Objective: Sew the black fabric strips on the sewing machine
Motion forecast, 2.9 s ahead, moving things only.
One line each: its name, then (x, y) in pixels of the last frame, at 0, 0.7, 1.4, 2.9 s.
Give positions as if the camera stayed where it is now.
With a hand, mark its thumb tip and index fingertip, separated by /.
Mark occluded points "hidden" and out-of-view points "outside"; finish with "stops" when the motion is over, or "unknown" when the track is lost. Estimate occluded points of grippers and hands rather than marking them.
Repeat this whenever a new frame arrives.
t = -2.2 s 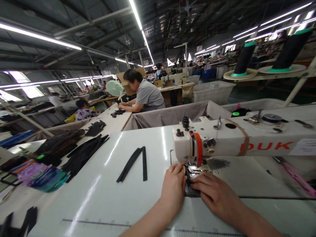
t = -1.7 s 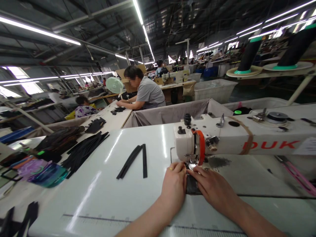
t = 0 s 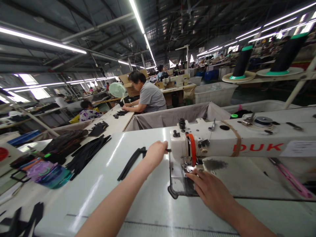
black fabric strip: (157, 152) (190, 204) (191, 203) (184, 171)
left hand: (165, 151)/(167, 150) (184, 182)/(188, 182) (184, 182)/(189, 181) (184, 180)/(188, 185)
right hand: (197, 182)/(187, 175) (194, 190)/(185, 184) (194, 191)/(185, 186) (194, 185)/(186, 183)

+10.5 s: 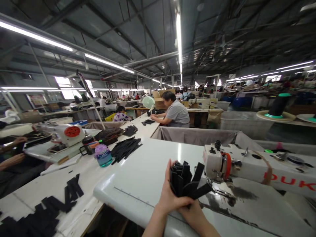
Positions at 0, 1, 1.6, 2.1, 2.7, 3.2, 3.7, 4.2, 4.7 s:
bundle of black fabric strips: (183, 182) (177, 183) (193, 197) (281, 213) (292, 220) (300, 228) (290, 224) stops
black fabric strip: hidden hidden hidden hidden hidden hidden (228, 225) (215, 210) (215, 209)
left hand: (191, 199)/(169, 161) (185, 196)/(168, 171) (202, 206)/(193, 191) (304, 229)/(260, 203) (291, 220)/(267, 199) (291, 227)/(277, 210) (224, 208)/(219, 212) (209, 193)/(214, 195) (208, 194)/(214, 193)
right hand: (174, 200)/(174, 186) (171, 201)/(178, 174) (188, 218)/(192, 188) (299, 236)/(286, 214) outside outside outside/(227, 232) (222, 208)/(211, 201) (222, 208)/(212, 203)

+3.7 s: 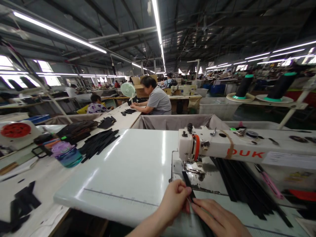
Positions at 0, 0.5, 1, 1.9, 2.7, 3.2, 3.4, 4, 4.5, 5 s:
black fabric strip: (194, 199) (186, 187) (186, 187) (186, 180) (184, 168) (184, 167) (185, 167) (184, 168) (163, 152) (178, 191)
left hand: (192, 186)/(188, 189) (182, 173)/(186, 174) (182, 174)/(186, 172) (182, 174)/(187, 172) (181, 174)/(188, 170) (182, 175)/(187, 169) (182, 174)/(187, 170) (183, 174)/(187, 170) (174, 156)/(174, 158) (181, 175)/(185, 177)
right hand: (211, 218)/(192, 207) (191, 185)/(183, 180) (191, 185)/(183, 182) (192, 188)/(187, 190) (192, 176)/(185, 170) (192, 177)/(185, 172) (192, 177)/(186, 172) (193, 177)/(185, 171) (194, 177)/(186, 172) (188, 184)/(184, 178)

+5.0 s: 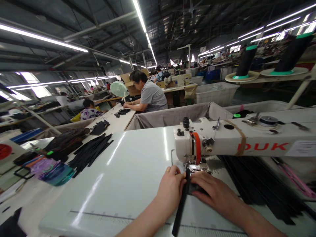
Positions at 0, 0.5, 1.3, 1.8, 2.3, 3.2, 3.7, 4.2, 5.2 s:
black fabric strip: (183, 201) (194, 203) (195, 201) (193, 194) (188, 179) (186, 170) (181, 170) (152, 157) (140, 159)
left hand: (184, 179)/(189, 181) (186, 183)/(190, 174) (187, 181)/(191, 176) (186, 179)/(190, 175) (187, 181)/(191, 177) (186, 177)/(190, 179) (189, 177)/(186, 171) (158, 169)/(158, 159) (187, 184)/(191, 178)
right hand: (193, 190)/(188, 184) (195, 182)/(186, 176) (196, 181)/(189, 178) (198, 185)/(189, 182) (199, 194)/(194, 198) (199, 181)/(189, 176) (211, 172)/(204, 169) (227, 173)/(222, 168) (203, 192)/(186, 187)

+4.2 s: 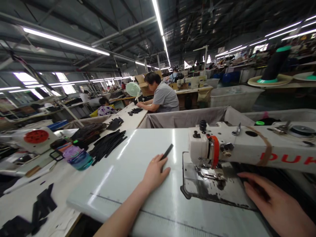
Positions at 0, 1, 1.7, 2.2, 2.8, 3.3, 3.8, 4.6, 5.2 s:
black fabric strip: (163, 157) (152, 157) stops
black fabric strip: hidden (203, 209) (205, 206) (205, 200) (201, 183) (200, 174) (199, 173) (169, 166) (203, 201)
left hand: (169, 168)/(169, 159) (199, 188)/(203, 183) (201, 185)/(204, 181) (200, 182)/(204, 178) (199, 185)/(203, 180) (198, 184)/(203, 181) (198, 181)/(203, 178) (175, 168)/(177, 165) (198, 187)/(203, 187)
right hand: (245, 184)/(239, 177) (217, 199)/(198, 191) (211, 194)/(199, 188) (213, 193)/(201, 189) (213, 196)/(202, 195) (213, 187)/(201, 181) (213, 188)/(200, 180) (214, 189)/(202, 181) (209, 195)/(202, 190)

